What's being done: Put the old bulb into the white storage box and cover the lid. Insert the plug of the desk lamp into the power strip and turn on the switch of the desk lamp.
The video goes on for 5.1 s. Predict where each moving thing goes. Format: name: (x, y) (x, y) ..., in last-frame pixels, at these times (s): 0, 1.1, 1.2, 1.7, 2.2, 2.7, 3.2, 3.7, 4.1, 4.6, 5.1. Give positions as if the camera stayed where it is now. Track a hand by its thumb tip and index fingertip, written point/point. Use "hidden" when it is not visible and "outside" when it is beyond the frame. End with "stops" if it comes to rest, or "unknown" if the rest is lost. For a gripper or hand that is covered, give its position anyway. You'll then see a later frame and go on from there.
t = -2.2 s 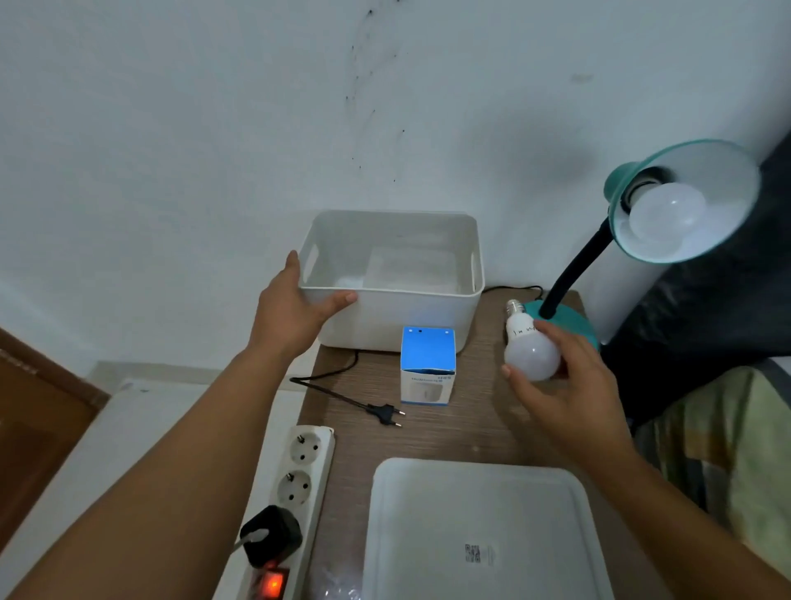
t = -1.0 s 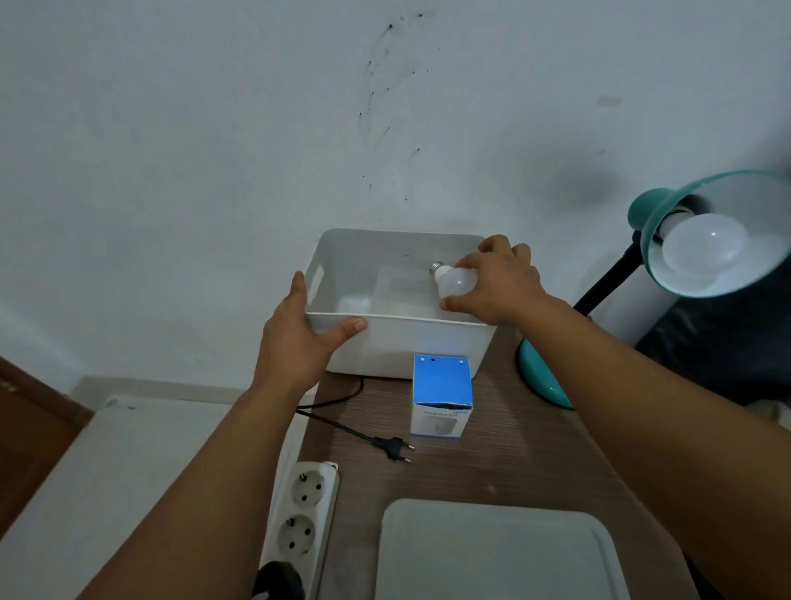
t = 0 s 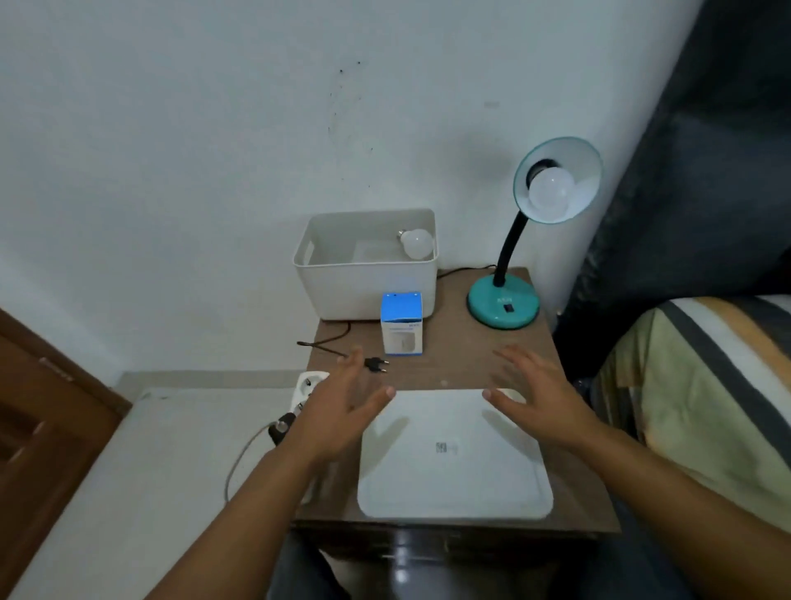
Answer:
white storage box lid: (450, 449) (449, 446) (451, 445) (444, 366) (396, 271) (374, 233) (370, 234) stops
left hand: (388, 383)/(358, 343) (411, 515)/(358, 440) (413, 518)/(359, 443) (403, 434)/(348, 362) (354, 323)/(307, 267) (338, 270)/(302, 231) (331, 267)/(307, 236) (327, 272)/(298, 242) (312, 276)/(276, 257) (308, 388)/(287, 358) (297, 400)/(299, 378)
right hand: (486, 390)/(497, 347) (505, 518)/(538, 419) (507, 519)/(534, 419) (504, 436)/(524, 336) (450, 319)/(473, 237) (414, 266)/(439, 210) (404, 264)/(434, 216) (401, 271)/(435, 222) (408, 266)/(448, 215) (387, 351)/(383, 334) (358, 358)/(357, 343)

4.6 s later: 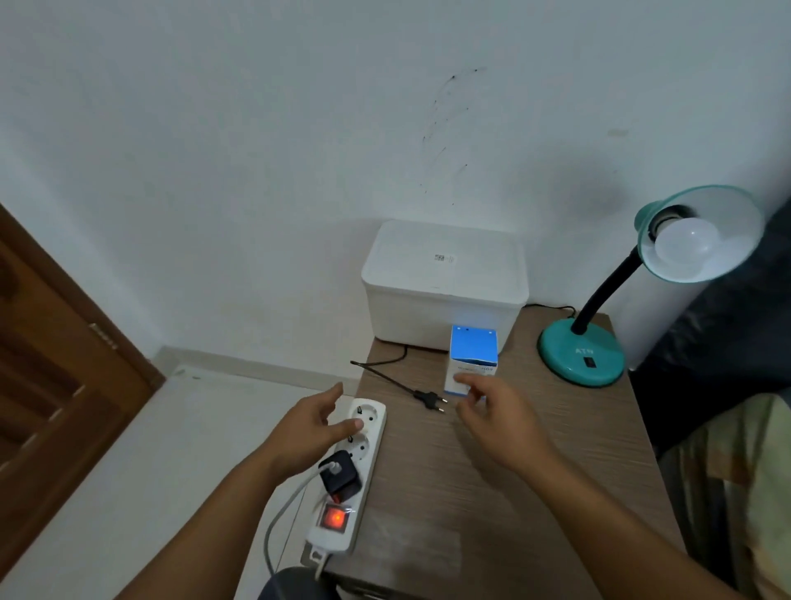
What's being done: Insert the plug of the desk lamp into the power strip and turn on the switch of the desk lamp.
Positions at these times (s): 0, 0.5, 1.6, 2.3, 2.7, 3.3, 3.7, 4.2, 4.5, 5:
black lamp plug with cord: (429, 400) (426, 396) (374, 401) (364, 418) stops
left hand: (363, 421)/(340, 379) (347, 430)/(350, 403) (348, 430)/(353, 404) (347, 430)/(351, 403) (347, 429)/(352, 403) (348, 431)/(355, 406) (329, 416)/(329, 393) (475, 476)/(465, 420) (536, 491)/(523, 437) (556, 417)/(543, 377)
right hand: (457, 395)/(452, 374) (416, 392)/(416, 374) (367, 409)/(369, 397) (364, 420)/(355, 409) (365, 418)/(361, 406) (364, 417)/(361, 399) (419, 439)/(417, 411) (520, 496)/(530, 442) (584, 514)/(594, 466) (598, 445)/(606, 411)

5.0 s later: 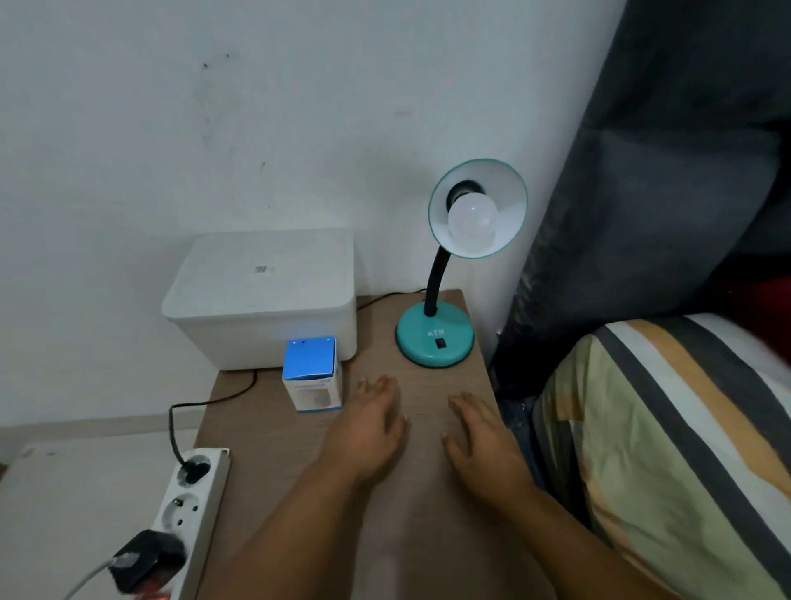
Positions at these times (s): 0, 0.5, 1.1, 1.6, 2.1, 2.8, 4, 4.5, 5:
left hand: (404, 410)/(392, 370) (415, 382)/(399, 348) (412, 389)/(406, 349) (424, 384)/(412, 345) stops
right hand: (445, 427)/(453, 389) (435, 380)/(446, 335) (431, 380)/(445, 335) (430, 377)/(444, 336) (431, 377)/(444, 336) (434, 377)/(444, 336) (434, 375)/(443, 335) (431, 370)/(442, 333) (428, 371)/(441, 334)

